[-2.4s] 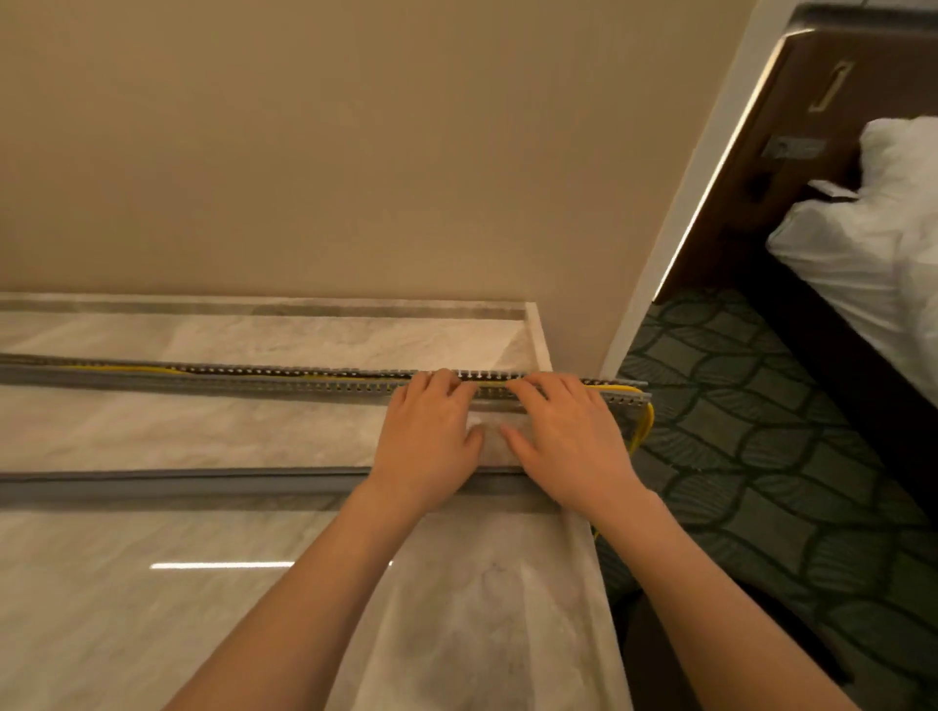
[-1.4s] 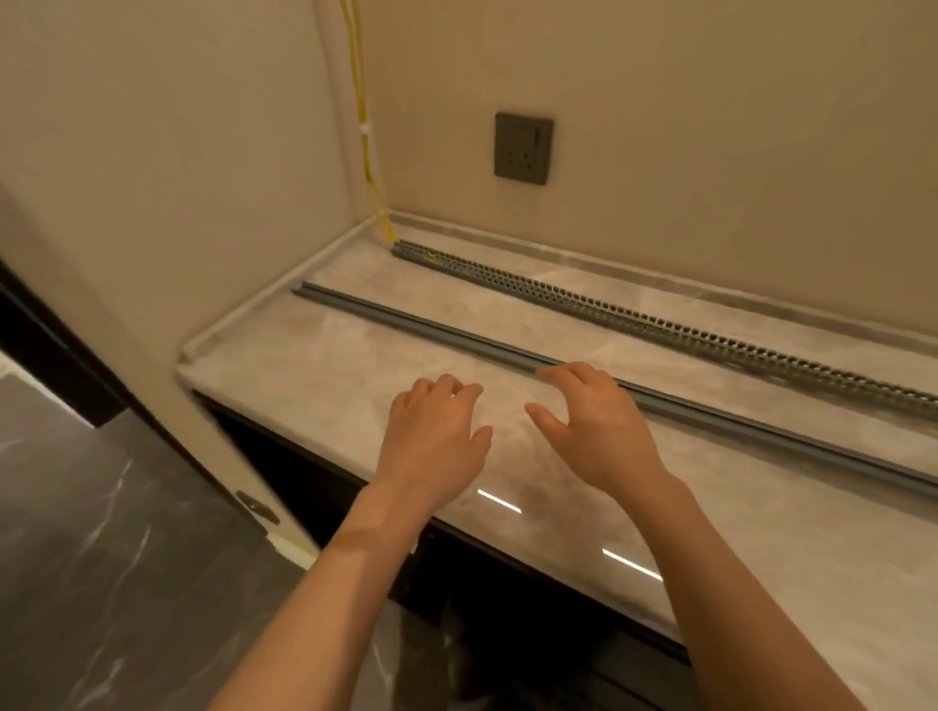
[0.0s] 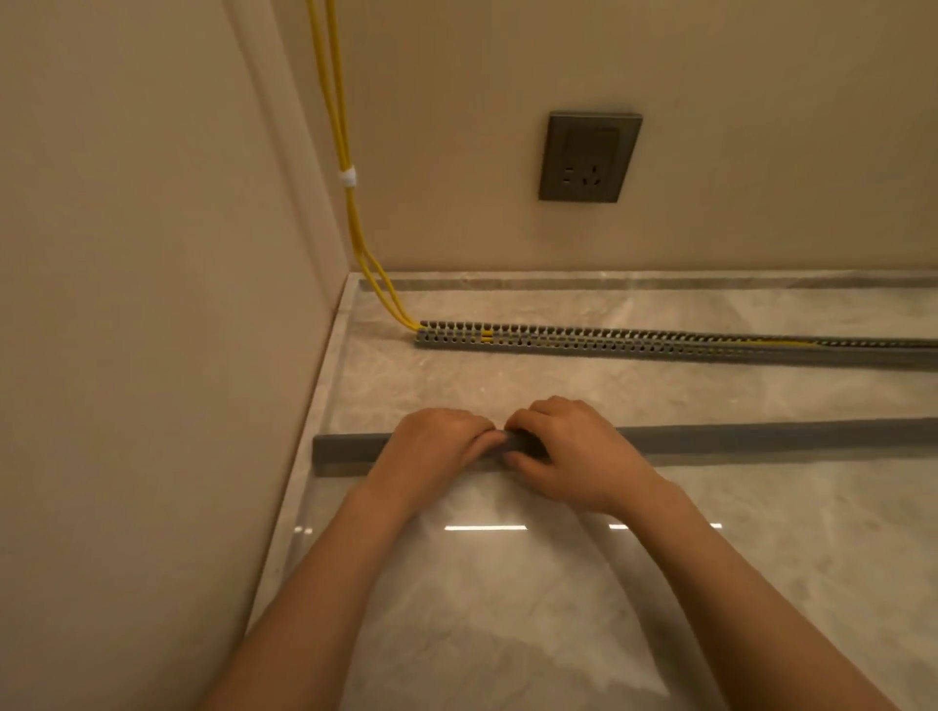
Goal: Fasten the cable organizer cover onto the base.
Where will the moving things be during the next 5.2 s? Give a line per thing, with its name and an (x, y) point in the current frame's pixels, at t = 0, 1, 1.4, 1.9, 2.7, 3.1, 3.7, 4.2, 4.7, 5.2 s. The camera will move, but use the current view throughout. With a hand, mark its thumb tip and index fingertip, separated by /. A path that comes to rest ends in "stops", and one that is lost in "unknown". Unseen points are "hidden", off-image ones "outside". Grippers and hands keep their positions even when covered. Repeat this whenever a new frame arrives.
long gray cable organizer cover: (762, 437) (760, 352) (744, 350) (729, 348) (689, 350) (675, 349) (685, 339) (685, 335) stops
gray slotted cable organizer base: (747, 349) (747, 349) (747, 349) (747, 349) (692, 364) (675, 365) (690, 355) (695, 350) (677, 345) (680, 348)
yellow cable: (369, 271) (369, 271) (369, 271) (369, 271) (369, 271) (369, 271) (323, 260) (314, 259) stops
left hand: (506, 429)/(496, 432) (469, 270)/(437, 324) (513, 331)/(501, 318) (513, 325)/(503, 309) (407, 301)/(412, 319) (408, 307)/(412, 323) (394, 290)/(434, 280) (390, 288)/(428, 280) (388, 283)/(421, 288) (375, 288)/(414, 293)
right hand: (502, 452)/(504, 430) (545, 347)/(576, 333) (559, 337)/(588, 328) (512, 331)/(517, 314) (499, 330)/(497, 320) (451, 347)/(465, 326) (453, 323)/(459, 309) (453, 303)/(457, 312) (454, 320)/(445, 294) (470, 310)/(457, 300)

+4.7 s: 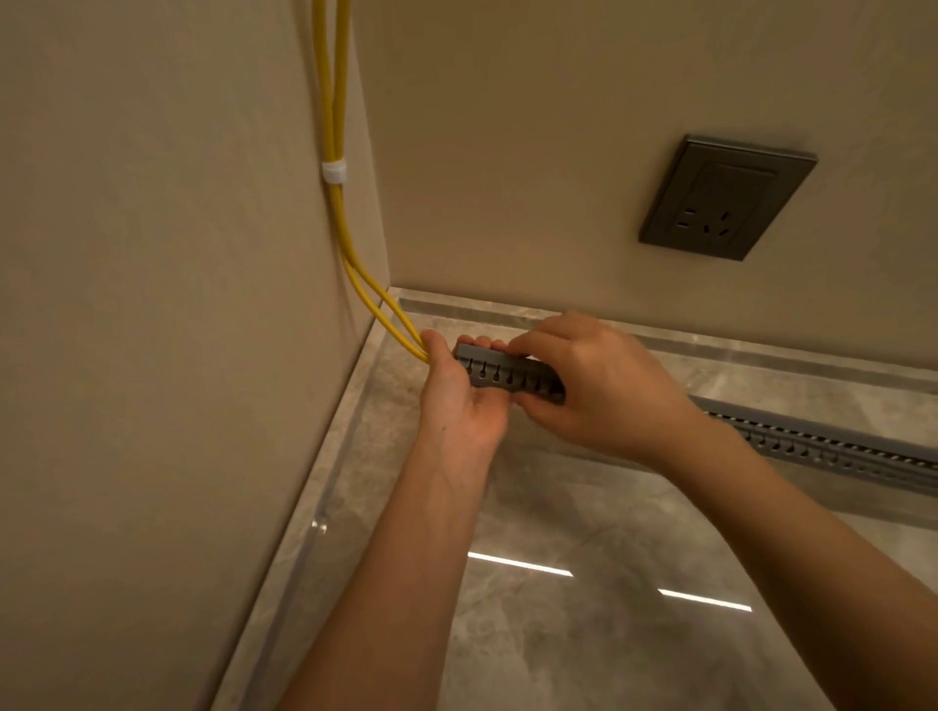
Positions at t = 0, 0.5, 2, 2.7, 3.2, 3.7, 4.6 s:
long gray cable organizer cover: (777, 422) (781, 428) (844, 469) (899, 483) (934, 479) (919, 485) (936, 491)
gray slotted cable organizer base: (777, 444) (782, 450) (863, 513) (926, 526) outside (930, 517) outside
yellow cable: (353, 268) (350, 273) (360, 291) (371, 287) (374, 283) (348, 287) (347, 292)
left hand: (434, 321)/(474, 338) (418, 328)/(465, 340) (487, 410)/(475, 394) (500, 398)/(501, 392) (500, 399)/(501, 388) (597, 423)/(591, 403) (573, 436)/(574, 409)
right hand: (511, 391)/(504, 352) (531, 376)/(517, 360) (531, 403)/(518, 395) (541, 410)/(537, 399) (655, 430)/(650, 415) (632, 442)/(627, 439) (665, 443)/(653, 430)

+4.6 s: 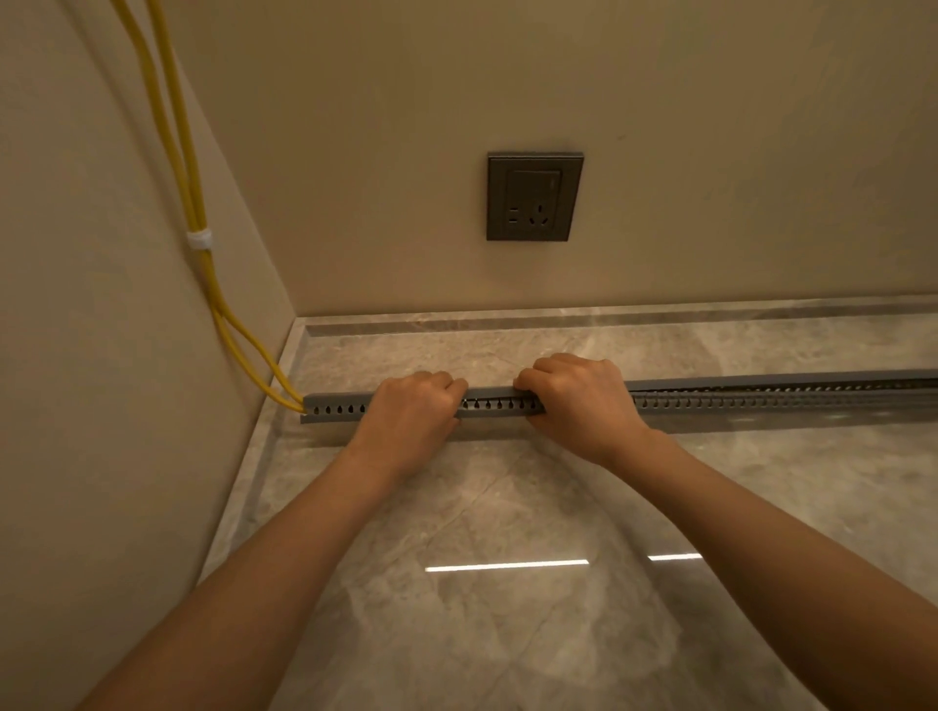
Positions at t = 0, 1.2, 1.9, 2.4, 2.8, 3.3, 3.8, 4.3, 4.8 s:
long gray cable organizer cover: (718, 381) (740, 387) (740, 384) (742, 384) (738, 388) (753, 388) (754, 388) (758, 384) (713, 375)
gray slotted cable organizer base: (718, 402) (755, 407) (740, 404) (743, 402) (738, 407) (759, 406) (759, 405) (759, 400) (716, 390)
yellow cable: (221, 314) (216, 325) (220, 320) (222, 323) (215, 331) (217, 330) (221, 332) (234, 335) (228, 326)
left hand: (460, 406)/(459, 385) (451, 409)/(460, 391) (538, 407)/(537, 392) (545, 409)/(539, 394) (545, 413)/(535, 396) (541, 412)/(529, 397) (536, 413)/(527, 398) (590, 410)/(572, 387) (569, 401)/(562, 392)
right hand: (534, 395)/(525, 388) (570, 420)/(560, 393) (580, 420)/(567, 387) (585, 401)/(576, 386) (579, 408)/(573, 396) (617, 410)/(606, 383) (614, 406)/(604, 389) (623, 412)/(618, 390) (601, 403)/(600, 390)

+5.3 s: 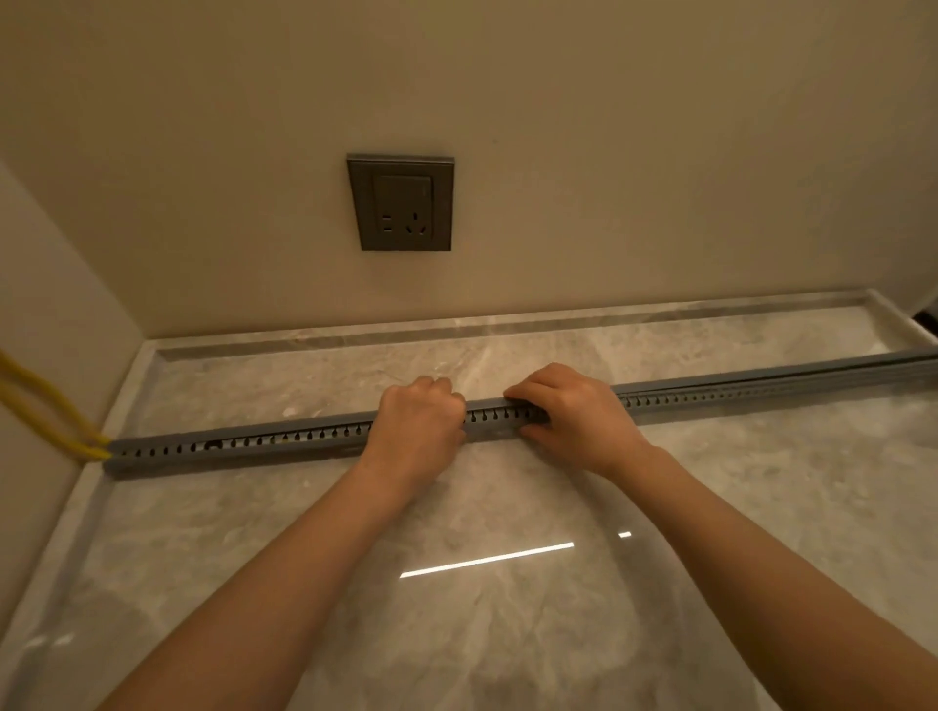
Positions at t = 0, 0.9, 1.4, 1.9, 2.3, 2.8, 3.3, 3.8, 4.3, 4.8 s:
long gray cable organizer cover: (616, 390) (605, 399) (591, 398) (587, 401) (576, 403) (583, 401) (593, 400) (595, 402) (595, 399) (613, 396)
gray slotted cable organizer base: (627, 405) (607, 414) (592, 414) (588, 417) (577, 418) (586, 415) (599, 414) (596, 417) (603, 412) (616, 410)
yellow cable: (29, 399) (19, 375) (82, 399) (107, 403) (119, 404) (144, 402) (192, 396) outside outside outside
left hand: (464, 414)/(451, 397) (465, 422)/(450, 408) (542, 403)/(542, 402) (543, 401)/(538, 397) (536, 413)/(530, 408) (545, 413)/(529, 405) (599, 410)/(574, 399) (620, 405)/(595, 391) (617, 408)/(588, 397) (617, 409)/(588, 398)
right hand: (523, 423)/(511, 391) (560, 414)/(545, 392) (567, 418)/(566, 411) (579, 421)/(559, 399) (614, 423)/(595, 395) (625, 399)/(605, 389) (617, 406)/(604, 394) (626, 410)/(616, 390) (706, 412)/(688, 386) (701, 397)/(678, 376)

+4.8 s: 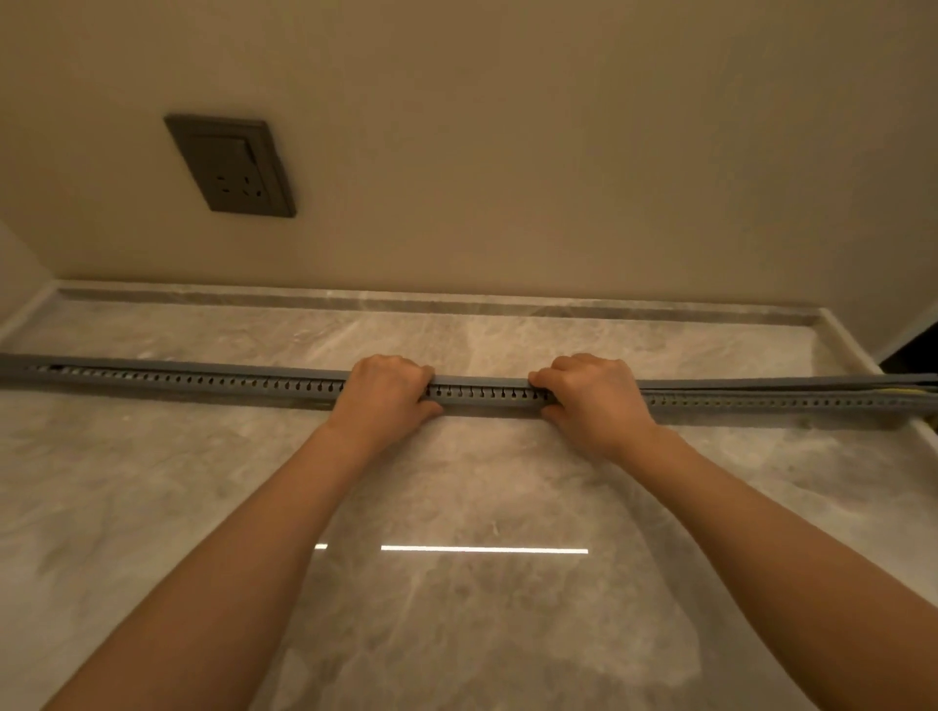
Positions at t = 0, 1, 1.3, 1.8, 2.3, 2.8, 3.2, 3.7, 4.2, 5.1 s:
long gray cable organizer cover: (447, 381) (457, 384) (462, 382) (469, 384) (459, 383) (429, 384) (427, 379) (433, 370) (437, 370) (438, 376)
gray slotted cable organizer base: (447, 396) (450, 398) (456, 398) (464, 399) (452, 397) (429, 399) (427, 393) (433, 384) stops
yellow cable: (897, 391) (928, 394) (933, 393) (928, 391) (927, 392) (924, 394) (918, 387) outside outside outside
left hand: (448, 394)/(426, 380) (518, 386)/(511, 381) (522, 388)/(511, 381) (527, 392)/(509, 373) (526, 393)/(508, 379) (522, 394)/(506, 388) (590, 407)/(573, 383) (604, 384)/(573, 378) (603, 388)/(578, 378) (606, 392)/(581, 378)
right hand: (539, 394)/(526, 370) (538, 393)/(533, 382) (548, 395)/(530, 372) (610, 399)/(586, 373) (621, 394)/(607, 382) (617, 396)/(603, 379) (609, 393)/(605, 377) (635, 387)/(635, 372) (625, 393)/(606, 396) (636, 388)/(619, 396)

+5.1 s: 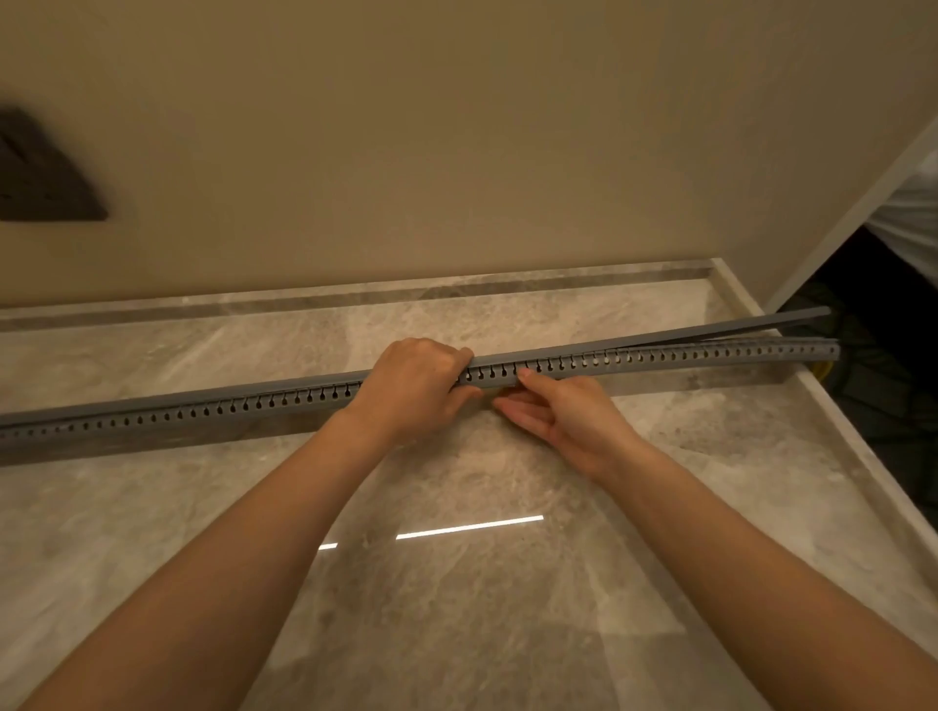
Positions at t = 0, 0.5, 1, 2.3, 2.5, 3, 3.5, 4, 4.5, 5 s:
long gray cable organizer cover: (293, 384) (285, 387) (290, 390) (371, 397) (367, 398) (360, 397) (372, 394) (378, 396) (367, 397) (370, 400)
gray slotted cable organizer base: (293, 400) (285, 404) (290, 406) (374, 413) (370, 413) (363, 414) (375, 411) (380, 412) (368, 414) (372, 416)
yellow cable: (825, 371) (822, 373) (829, 380) (862, 384) (863, 384) (860, 384) (861, 382) (859, 383) (856, 377) (861, 373)
left hand: (483, 377)/(460, 364) (486, 383)/(460, 373) (484, 385)/(458, 376) (511, 386)/(502, 373) (511, 383)/(503, 372) (509, 380)/(505, 370) (590, 390)/(592, 356) (595, 374)/(583, 359) (593, 372)/(583, 360) (576, 395)/(577, 386)
right hand: (514, 369)/(502, 379) (547, 386)/(537, 348) (542, 376)/(545, 358) (608, 380)/(582, 353) (632, 378)/(614, 359) (624, 363)/(606, 354) (633, 368)/(629, 359) (648, 376)/(629, 358) (695, 369)/(693, 346) (692, 359)/(689, 348)

